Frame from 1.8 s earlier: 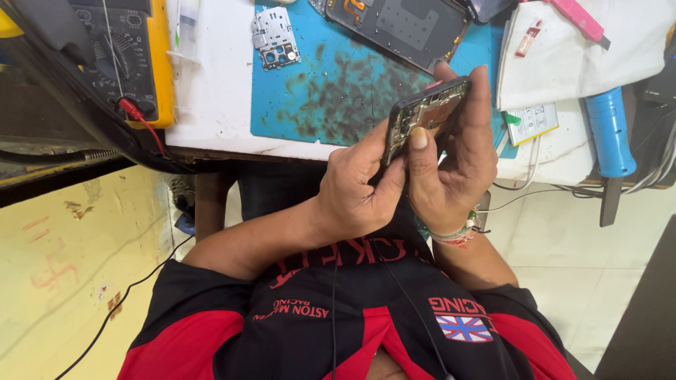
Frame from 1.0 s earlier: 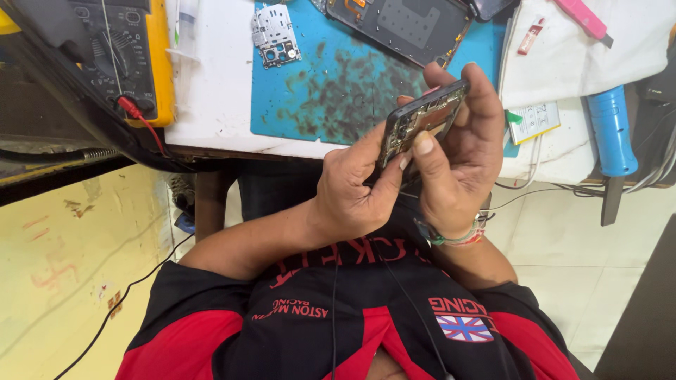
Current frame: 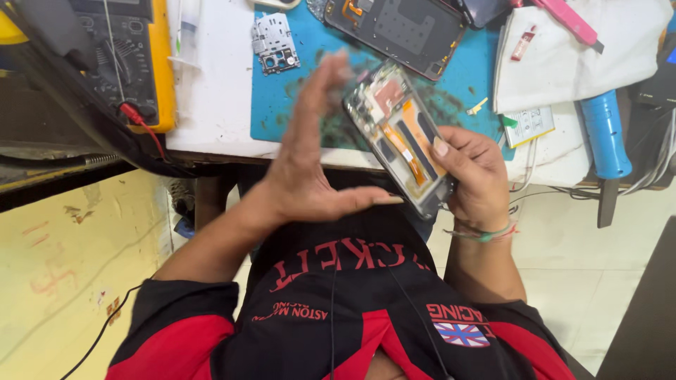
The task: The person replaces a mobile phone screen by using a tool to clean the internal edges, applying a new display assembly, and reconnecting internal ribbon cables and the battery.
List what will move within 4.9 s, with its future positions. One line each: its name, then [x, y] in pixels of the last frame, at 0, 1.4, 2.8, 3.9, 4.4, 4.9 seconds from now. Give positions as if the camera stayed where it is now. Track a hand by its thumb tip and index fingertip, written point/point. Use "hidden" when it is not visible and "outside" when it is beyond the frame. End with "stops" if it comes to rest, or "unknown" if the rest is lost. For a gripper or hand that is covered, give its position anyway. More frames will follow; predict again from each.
opened smartphone with new display: [399, 137] [406, 202] [374, 126] [368, 105] stops
white phone battery with green tab: [528, 125] [528, 125] [556, 115] [393, 129] [393, 132] [381, 132]
left hand: [379, 188]/[344, 78] [358, 204]/[382, 196] [318, 123]/[405, 77] [305, 119]/[388, 62] [312, 127]/[395, 65] [305, 123]/[399, 67]
right hand: [441, 147]/[420, 134] [438, 163]/[399, 176] [508, 123]/[572, 103] [375, 172]/[408, 139] [372, 172]/[409, 140] [369, 173]/[392, 140]

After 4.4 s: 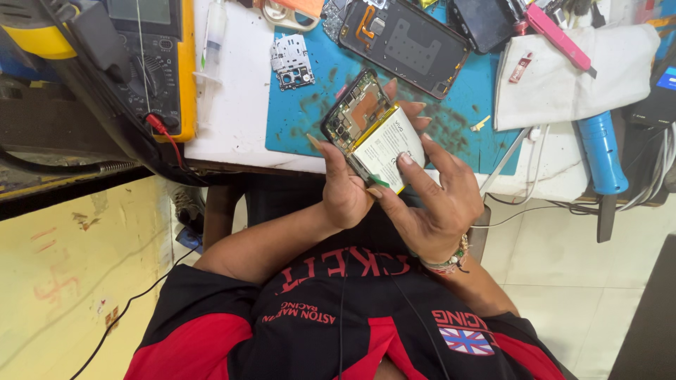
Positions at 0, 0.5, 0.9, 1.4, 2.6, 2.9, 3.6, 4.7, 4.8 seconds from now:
opened smartphone with new display: [369, 129] [364, 129] [378, 146] [388, 148] [394, 155] [398, 160] [395, 166] [389, 167] [389, 164]
white phone battery with green tab: [389, 150] [378, 150] [384, 163] [386, 171] [388, 177] [390, 185] stops
left hand: [316, 146]/[391, 90] [309, 142]/[395, 92] [397, 165]/[407, 110] [406, 177]/[414, 137] [405, 184]/[423, 164] [404, 187]/[418, 175] [402, 192]/[417, 171] [396, 192]/[412, 168] [397, 194]/[412, 179]
right hand: [370, 188]/[405, 158] [368, 188]/[389, 158] [423, 155]/[453, 118] [410, 140]/[415, 115] [416, 152]/[419, 128] [417, 156]/[424, 130] [419, 166]/[418, 139] [414, 160]/[414, 142] [420, 164]/[417, 138]

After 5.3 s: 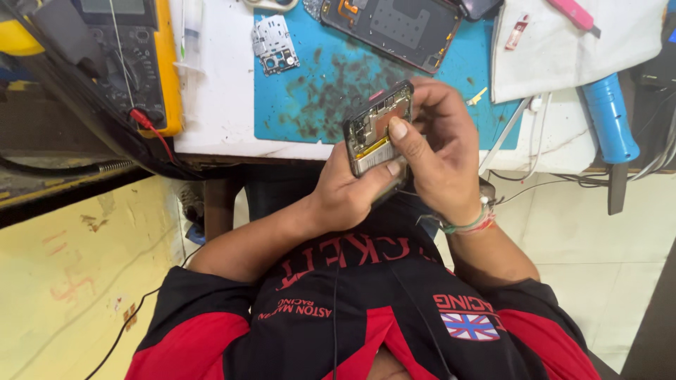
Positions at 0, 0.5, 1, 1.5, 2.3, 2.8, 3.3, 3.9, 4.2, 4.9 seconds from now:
opened smartphone with new display: [379, 135] [380, 117] [360, 162] [362, 163] [362, 161] [362, 162] [361, 161] [360, 161] stops
left hand: [397, 163]/[404, 129] [360, 141]/[367, 79] [356, 134]/[367, 136] [363, 141]/[372, 140] [364, 138]/[372, 136] [366, 142]/[374, 140] [366, 143]/[372, 141] [365, 143]/[371, 141] [364, 142]/[370, 136] [356, 135]/[367, 132]
right hand: [396, 127]/[407, 96] [395, 155]/[403, 143] [397, 173]/[389, 166] [396, 177]/[390, 170] [394, 176]/[391, 169] [396, 179]/[392, 173] [395, 180]/[392, 174] [395, 180]/[391, 174] [394, 178]/[390, 174] [422, 156]/[420, 145]

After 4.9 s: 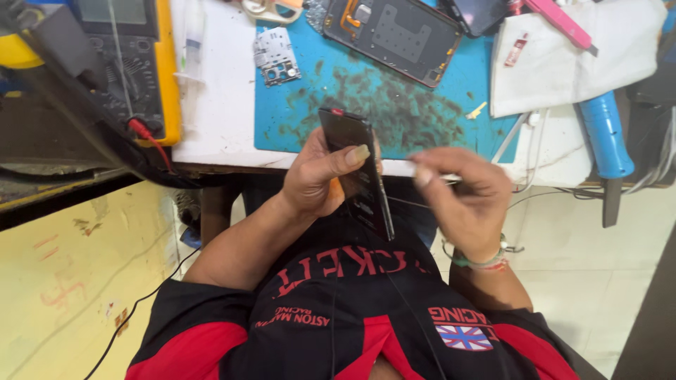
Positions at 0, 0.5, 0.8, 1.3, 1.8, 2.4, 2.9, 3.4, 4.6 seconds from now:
metal tweezers: [509, 137] [506, 152] [514, 151] [505, 150] [487, 187] [439, 169] stops
left hand: [358, 152]/[369, 148] [355, 152]/[362, 162] [353, 153]/[365, 155] [346, 143]/[361, 140] [350, 148]/[363, 138] [360, 160]/[370, 158] [363, 161]/[371, 158] [363, 160]/[370, 155] [362, 155]/[369, 149]
right hand: [423, 173]/[421, 161] [504, 139]/[525, 142] [514, 150]/[522, 150] [489, 178]/[521, 164] [476, 212]/[474, 198] [427, 176]/[420, 169] [423, 179]/[415, 172] [420, 178]/[415, 169] [416, 174]/[415, 164]

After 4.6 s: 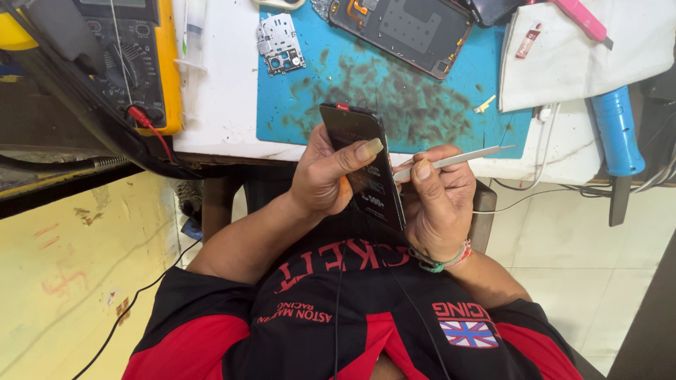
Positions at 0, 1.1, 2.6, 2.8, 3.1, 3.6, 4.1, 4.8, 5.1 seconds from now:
opened smartphone with new display: [364, 166] [364, 166] hidden [365, 167] [366, 167] [366, 167] [368, 170] [321, 184] [359, 165]
metal tweezers: [452, 161] [454, 161] [455, 161] [455, 162] [456, 162] [457, 163] [453, 171] [567, 48] [580, 79]
right hand: [425, 167]/[424, 157] [425, 168]/[425, 157] [427, 168]/[426, 157] [427, 168]/[427, 156] [427, 169]/[427, 157] [428, 169]/[428, 157] [434, 175]/[428, 167] [595, 63]/[543, 59] [421, 225]/[412, 173]

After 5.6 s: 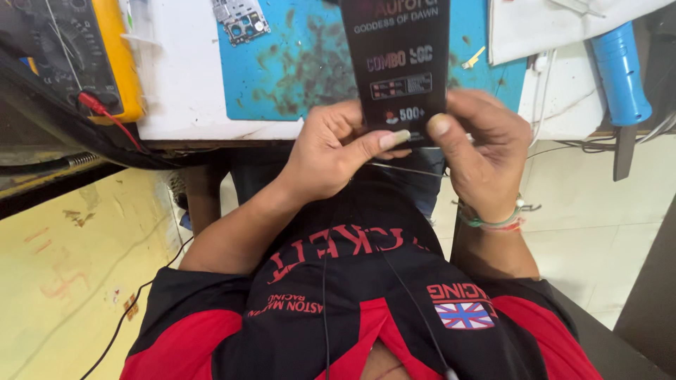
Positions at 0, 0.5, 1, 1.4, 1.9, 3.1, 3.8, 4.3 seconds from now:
opened smartphone with new display: [398, 58] [343, 43] [409, 91] [338, 41] [317, 56] [378, 148] [308, 42] [319, 47]
bright white charging cable: [541, 111] [541, 111] [534, 119] [518, 34] [508, 40] stops
grayish charging cable with taped plug: [417, 172] [417, 172] [417, 172] [417, 172] [493, 181] [452, 90] [429, 127] [430, 125]
left hand: [391, 135]/[403, 116] [360, 119]/[370, 106] [380, 161]/[401, 150] [352, 114]/[365, 105] [349, 123]/[360, 113] [380, 226]/[395, 213] [333, 93]/[352, 78] [337, 98]/[360, 87]
right hand: [441, 123]/[442, 103] [399, 156]/[405, 157] [583, 110]/[570, 106] [556, 92]/[567, 78] [398, 163]/[396, 162] [431, 109]/[391, 102] [429, 121]/[430, 110] [414, 119]/[416, 116]

